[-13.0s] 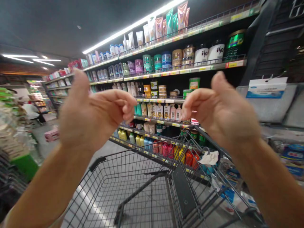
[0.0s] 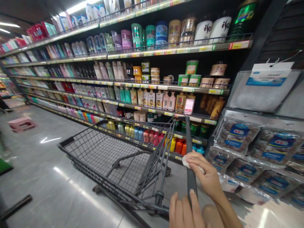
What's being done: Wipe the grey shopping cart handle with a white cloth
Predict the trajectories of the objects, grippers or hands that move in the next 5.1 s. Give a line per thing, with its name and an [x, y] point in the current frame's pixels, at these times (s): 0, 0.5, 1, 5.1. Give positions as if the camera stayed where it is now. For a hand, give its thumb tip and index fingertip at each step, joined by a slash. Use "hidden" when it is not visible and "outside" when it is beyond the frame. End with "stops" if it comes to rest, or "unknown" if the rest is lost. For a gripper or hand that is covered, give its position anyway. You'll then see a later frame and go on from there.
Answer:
grey wire shopping cart: [131, 161] [138, 161] [138, 159] hidden
white cloth: [187, 161] [202, 179] [202, 171] [193, 161]
right hand: [190, 165]/[185, 164] [206, 181]/[200, 180] [205, 174]/[199, 173] [197, 166]/[191, 155]

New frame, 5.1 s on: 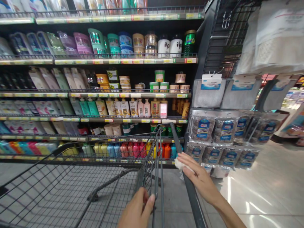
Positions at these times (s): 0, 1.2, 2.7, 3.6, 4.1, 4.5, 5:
grey wire shopping cart: hidden [111, 178] [117, 166] [113, 166] [113, 170] stops
white cloth: [180, 163] [171, 133] [180, 156] [167, 124] [170, 132] [175, 152] [184, 175]
right hand: [184, 168]/[177, 159] [173, 133]/[168, 132] [184, 158]/[178, 157] [168, 125]/[165, 126] [168, 134]/[166, 132] [179, 155]/[173, 152] [185, 182]/[181, 185]

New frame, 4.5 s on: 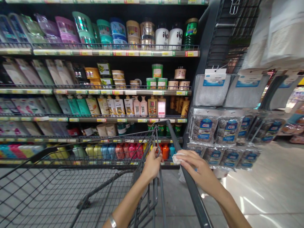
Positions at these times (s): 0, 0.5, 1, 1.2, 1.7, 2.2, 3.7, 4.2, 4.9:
grey wire shopping cart: [101, 184] [102, 186] [103, 186] [104, 186] [104, 189] [106, 188] [105, 194] [108, 193] [110, 192]
white cloth: [177, 159] [190, 191] [175, 154] [176, 157] [202, 216] [196, 191] [184, 160] [178, 138] [178, 136]
left hand: [163, 154]/[161, 153] [163, 154]/[161, 153] [162, 153]/[162, 151] [163, 153]/[162, 152] [164, 155]/[162, 153] [164, 154]/[162, 152] [166, 165]/[164, 164] [167, 172]/[165, 170] [168, 169]/[165, 170]
right hand: [181, 163]/[174, 159] [192, 202]/[187, 206] [178, 153]/[174, 154] [180, 157]/[175, 158] outside [200, 200]/[194, 200] [185, 161]/[179, 155] [179, 138]/[175, 136] [179, 137]/[177, 135]

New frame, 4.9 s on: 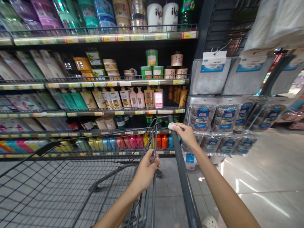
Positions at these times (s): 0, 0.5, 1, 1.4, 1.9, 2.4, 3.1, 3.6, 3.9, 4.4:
grey wire shopping cart: [104, 180] [106, 179] [108, 177] [108, 176] [109, 174] [109, 175] [99, 181] [107, 177] [113, 174] [122, 169]
white cloth: [172, 126] [192, 180] [190, 175] [188, 150] [182, 155] [189, 206] [182, 170] [173, 177] [202, 166] [222, 164]
left hand: [161, 158]/[158, 158] [158, 149]/[157, 149] [157, 144]/[156, 143] [156, 139]/[155, 138] [156, 136]/[155, 135] [155, 140]/[153, 132] [138, 194]/[139, 190] [152, 192]/[151, 188] [166, 188]/[164, 187] [173, 187]/[172, 186]
right hand: [173, 127]/[172, 126] [196, 186]/[193, 177] [191, 180]/[184, 169] [190, 149]/[185, 143] [181, 159]/[177, 156] [197, 212]/[189, 210] [188, 178]/[182, 165] [168, 182]/[166, 174] [196, 169]/[195, 162] [219, 161]/[217, 154]

